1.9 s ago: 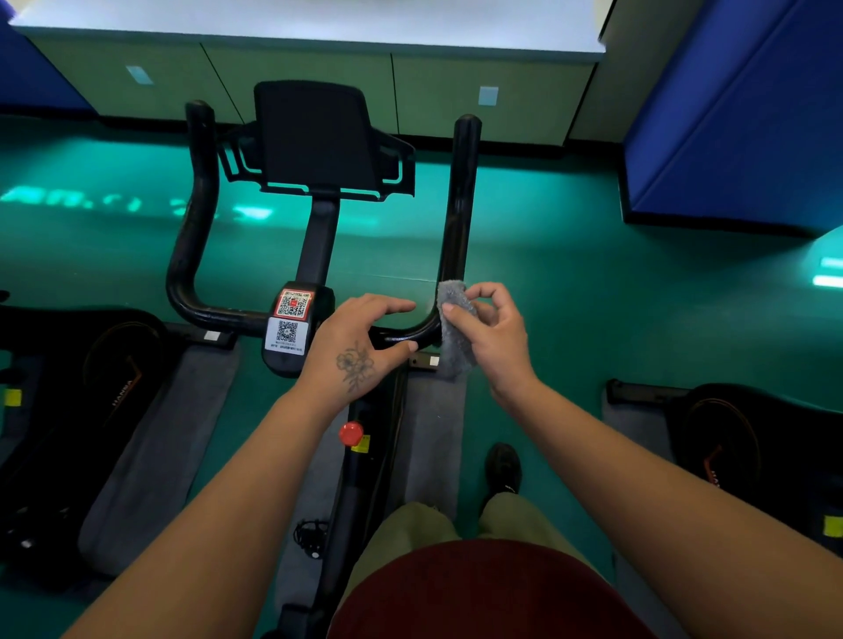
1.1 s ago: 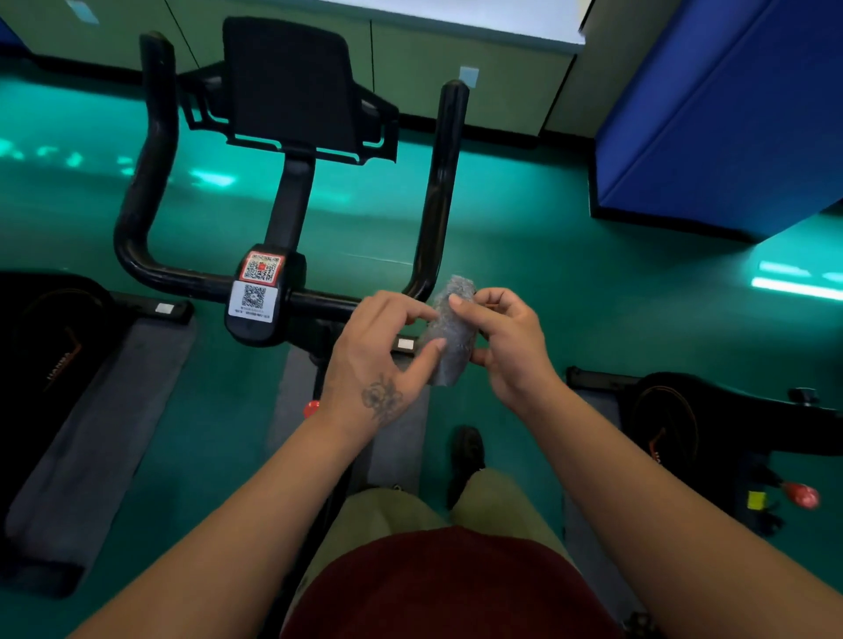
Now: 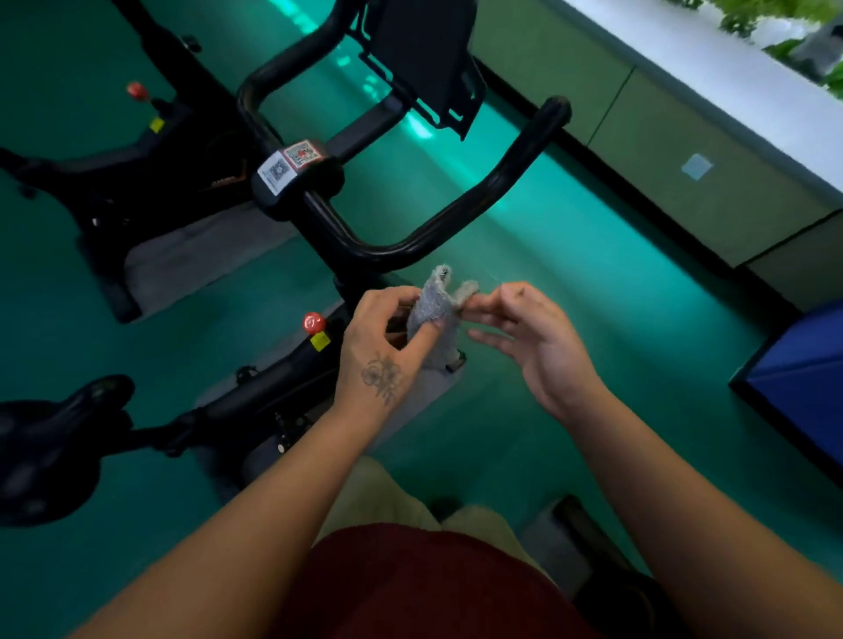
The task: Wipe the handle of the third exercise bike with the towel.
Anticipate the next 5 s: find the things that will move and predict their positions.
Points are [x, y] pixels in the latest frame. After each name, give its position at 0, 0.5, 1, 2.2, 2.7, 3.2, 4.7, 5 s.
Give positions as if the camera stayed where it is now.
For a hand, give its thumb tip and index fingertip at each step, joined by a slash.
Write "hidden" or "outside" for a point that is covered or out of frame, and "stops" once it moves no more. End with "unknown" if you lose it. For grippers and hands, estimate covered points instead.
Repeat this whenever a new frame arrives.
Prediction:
small gray towel: [436, 308] [317, 246] [328, 234] [349, 253] [336, 243] [329, 230] [330, 231] [321, 218]
left hand: [434, 318]/[425, 298] [315, 251]/[300, 233] [345, 242]/[310, 214] [362, 247]/[325, 248] [349, 238]/[328, 242] [335, 220]/[315, 226] [340, 223]/[319, 233] [327, 207]/[309, 220]
right hand: [500, 295]/[490, 305] [406, 190]/[406, 184] [395, 247]/[357, 201] [454, 237]/[423, 212] [446, 238]/[425, 211] [446, 237]/[430, 216] stops

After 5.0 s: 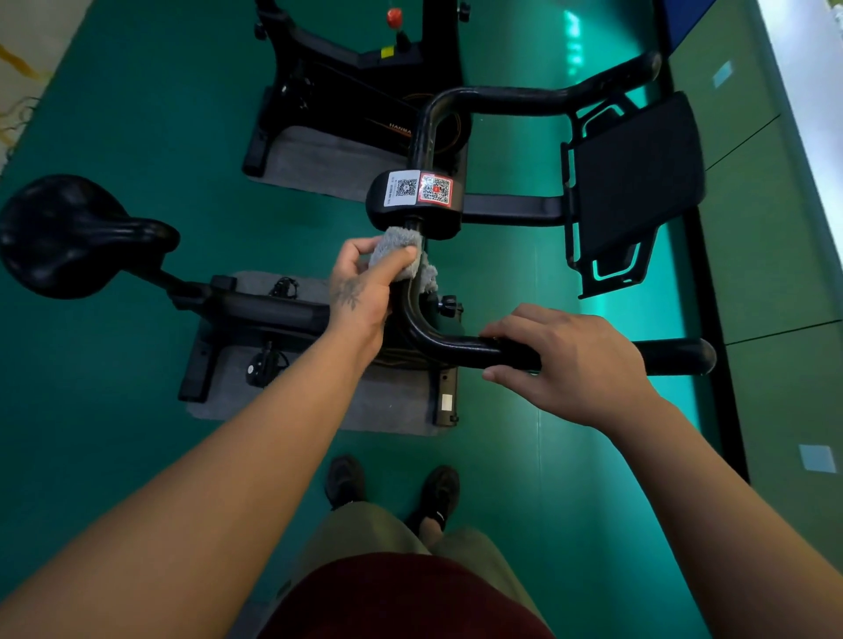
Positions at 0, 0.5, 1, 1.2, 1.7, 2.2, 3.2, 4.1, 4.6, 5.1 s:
small gray towel: [402, 256] [399, 286] [380, 255] [401, 245] [438, 274] [437, 306] [443, 319] [481, 329] [498, 317] [490, 303]
left hand: [413, 252]/[392, 248] [408, 284]/[388, 280] [402, 266]/[387, 238] [418, 266]/[412, 217] [440, 300]/[468, 253] [446, 327]/[455, 296] [455, 329]/[455, 298] [497, 340]/[493, 310] [513, 335]/[492, 293] [500, 308]/[476, 256]
right hand: [487, 372]/[487, 338] [487, 371]/[488, 338] [493, 376]/[492, 325] [519, 371]/[520, 326] [568, 353]/[576, 339] [566, 354]/[572, 340] [566, 357]/[566, 344] [566, 357]/[564, 348] [553, 348]/[554, 311] [481, 329]/[495, 288]

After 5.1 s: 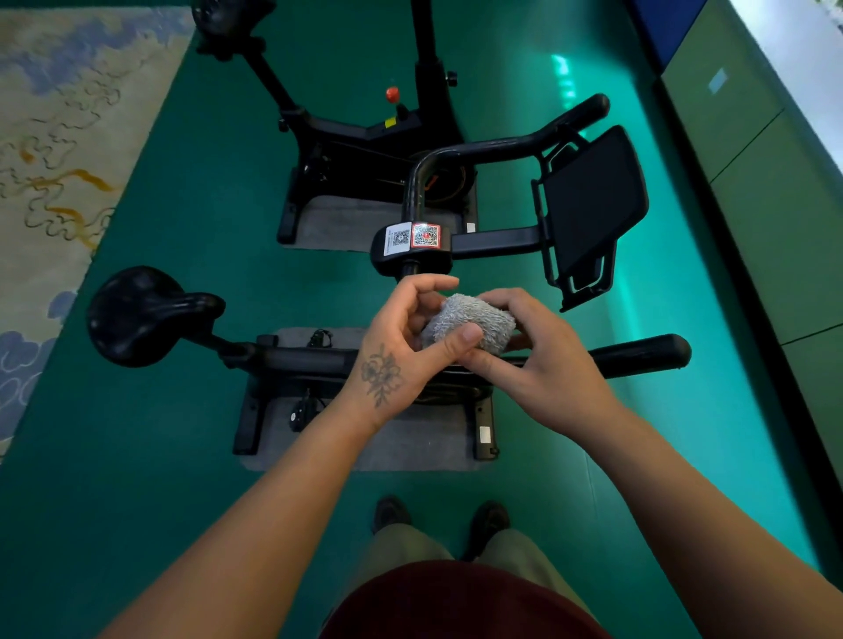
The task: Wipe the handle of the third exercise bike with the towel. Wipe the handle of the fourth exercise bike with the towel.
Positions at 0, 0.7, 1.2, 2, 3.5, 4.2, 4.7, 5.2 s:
small gray towel: [468, 324] [524, 354] [736, 465] outside outside [719, 69] [629, 43] [580, 16]
left hand: [474, 327]/[453, 287] [469, 340]/[461, 298] [661, 456]/[652, 386] outside outside/[794, 142] [705, 92]/[649, 101] [630, 69]/[587, 83] [602, 34]/[562, 65]
right hand: [459, 346]/[472, 311] [510, 367]/[544, 339] [736, 471]/[766, 440] outside outside [724, 63]/[706, 61] [634, 37]/[614, 40] [585, 9]/[564, 18]

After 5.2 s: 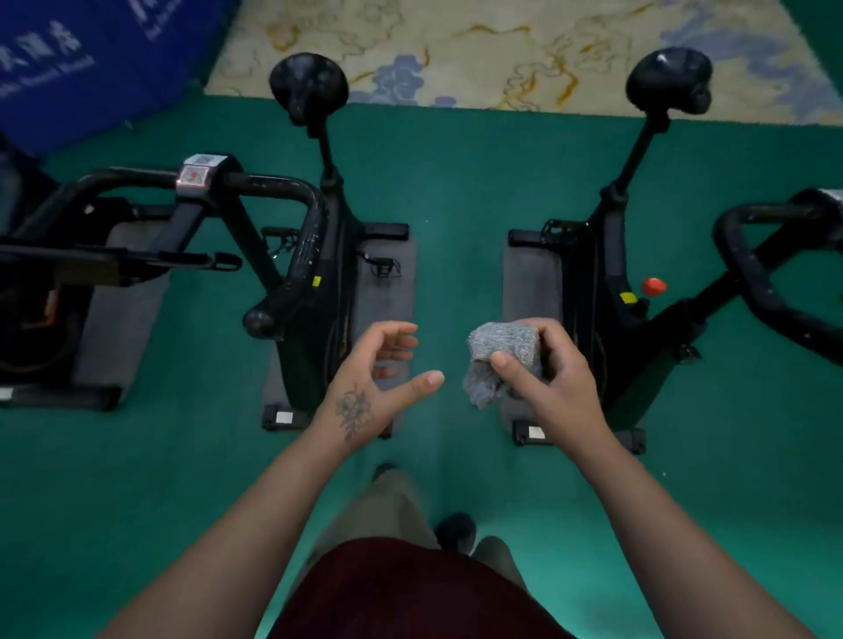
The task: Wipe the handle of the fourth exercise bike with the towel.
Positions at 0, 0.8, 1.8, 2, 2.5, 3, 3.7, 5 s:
small gray towel: [501, 358] [411, 182] [337, 116] [321, 119] [310, 128] [273, 116] [249, 157] [262, 158]
left hand: [437, 375]/[416, 331] [401, 217]/[372, 204] [380, 114]/[337, 125] [352, 122]/[305, 128] [287, 142]/[236, 152] [263, 152]/[200, 153] [266, 183]/[175, 181] [268, 173]/[176, 180]
right hand: [495, 355]/[507, 340] [404, 171]/[412, 165] [332, 114]/[323, 112] [315, 115]/[307, 113] [304, 124]/[294, 121] [264, 115]/[255, 110] [256, 167]/[231, 154] [266, 169]/[248, 157]

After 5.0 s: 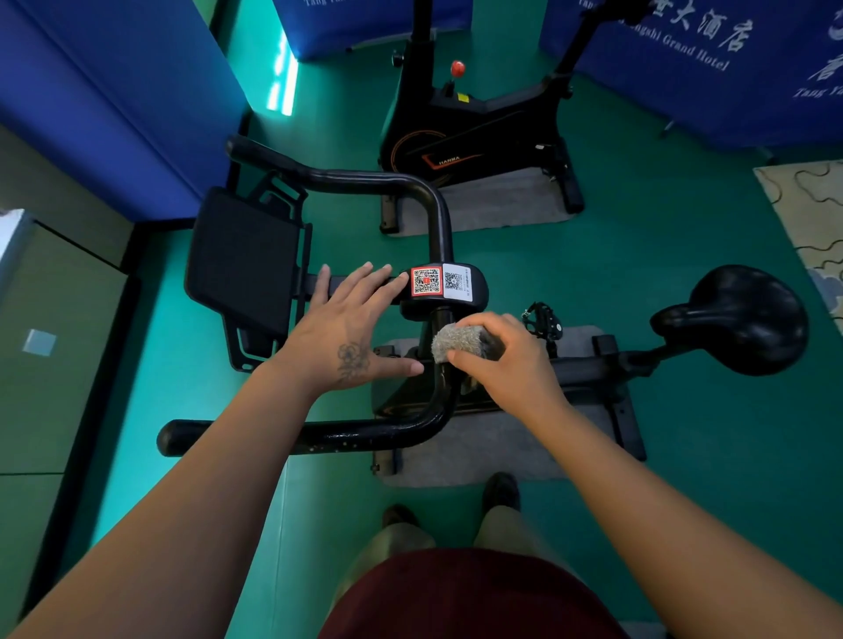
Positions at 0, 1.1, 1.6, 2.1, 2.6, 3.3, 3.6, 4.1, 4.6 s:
small gray towel: [462, 344] [462, 329] [459, 332] [464, 346] [466, 376] [462, 388] [461, 373] [463, 379] [459, 389]
left hand: [425, 364]/[403, 269] [424, 364]/[404, 270] [420, 366]/[402, 270] [420, 368]/[403, 268] [418, 369]/[403, 269] [402, 375]/[410, 283] [385, 374]/[391, 305] [383, 382]/[388, 318] [382, 372]/[384, 307]
right hand: [450, 353]/[455, 329] [448, 336]/[456, 314] [444, 340]/[454, 319] [448, 354]/[458, 336] [448, 384]/[462, 370] [439, 390]/[457, 379] [442, 371]/[457, 363] [444, 375]/[458, 369] [440, 389]/[455, 380]

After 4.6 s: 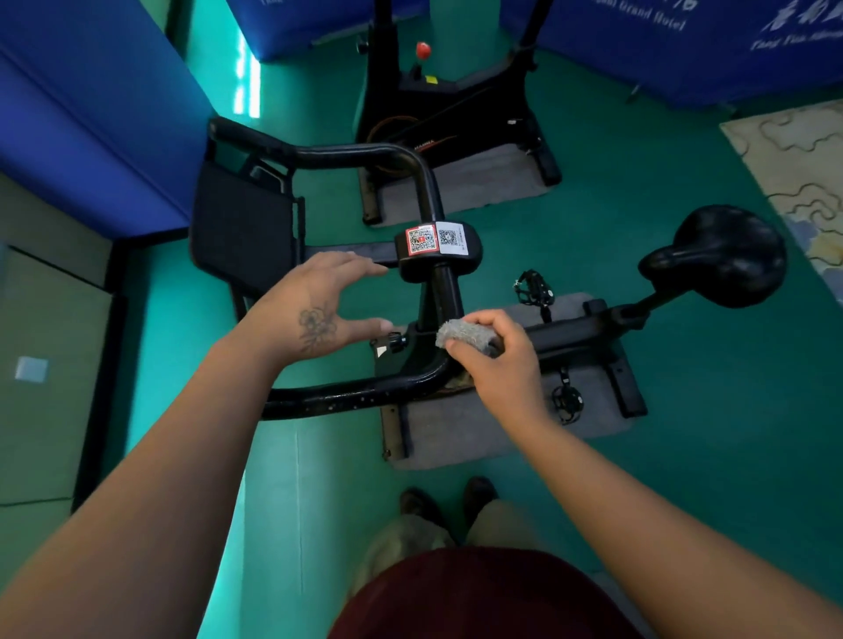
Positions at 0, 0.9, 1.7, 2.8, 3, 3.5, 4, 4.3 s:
small gray towel: [466, 337] [466, 315] [468, 329] [464, 342] [464, 339] [463, 349] [457, 367] [453, 365]
left hand: [391, 325]/[385, 266] [395, 330]/[391, 270] [390, 322]/[390, 268] [329, 307]/[338, 267] [307, 291]/[309, 261] [289, 298]/[282, 276] [286, 319]/[282, 290] [274, 342]/[286, 299]
right hand: [448, 340]/[461, 328] [446, 315]/[460, 304] [449, 327]/[466, 322] [441, 339]/[463, 335] [441, 337]/[460, 331] [438, 345]/[460, 343] [436, 362]/[456, 359] [431, 357]/[455, 354]

